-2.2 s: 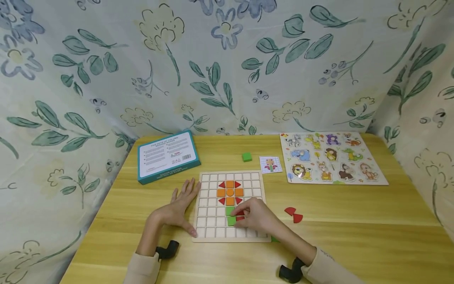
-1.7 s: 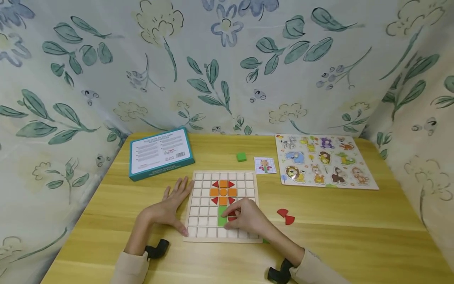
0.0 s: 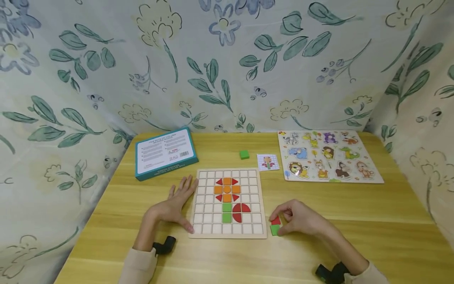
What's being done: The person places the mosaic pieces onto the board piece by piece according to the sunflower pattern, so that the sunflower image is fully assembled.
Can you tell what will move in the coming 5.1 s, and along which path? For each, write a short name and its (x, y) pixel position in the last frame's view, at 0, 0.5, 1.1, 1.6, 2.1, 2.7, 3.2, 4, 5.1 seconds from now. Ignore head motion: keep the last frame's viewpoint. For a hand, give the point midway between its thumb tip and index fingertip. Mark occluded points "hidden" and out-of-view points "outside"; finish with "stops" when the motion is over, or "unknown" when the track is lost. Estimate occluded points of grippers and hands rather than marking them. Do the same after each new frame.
green square tile: (275, 230) (276, 226) (276, 225) (277, 225) (237, 224) (227, 227) stops
red quarter-circle tile: (276, 221) (284, 216) stops
right hand: (278, 228) (284, 228) (282, 227) (281, 226) (243, 227) (232, 231) (229, 233) (292, 206) (288, 206)

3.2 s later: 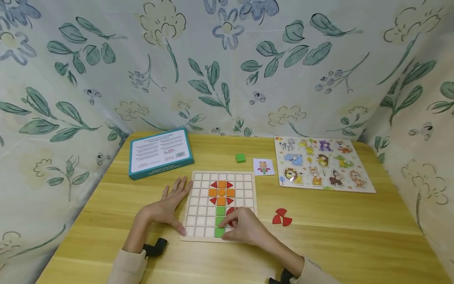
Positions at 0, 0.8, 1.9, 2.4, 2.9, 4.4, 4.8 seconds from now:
red quarter-circle tile: (281, 211) (281, 211) (278, 209) (273, 207) (256, 201) (211, 210) (211, 211)
right hand: (223, 236) (287, 211) (283, 211) (275, 209) (257, 205) (213, 212) (212, 213)

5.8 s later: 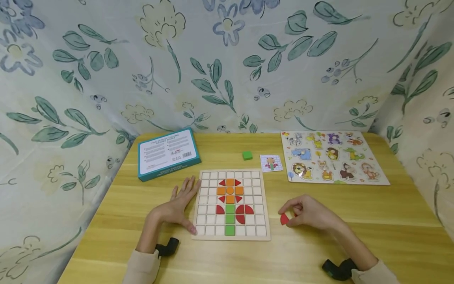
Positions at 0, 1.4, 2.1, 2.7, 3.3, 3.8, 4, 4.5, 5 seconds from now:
red quarter-circle tile: (284, 219) (241, 206) (212, 210) stops
red quarter-circle tile: (300, 218) (300, 218) (300, 218) (300, 218) (300, 218) (296, 214) (295, 213) (287, 210) hidden
right hand: (287, 220) (244, 209) (215, 212) (216, 211) (289, 208) (298, 218) (298, 216) (291, 212) unknown

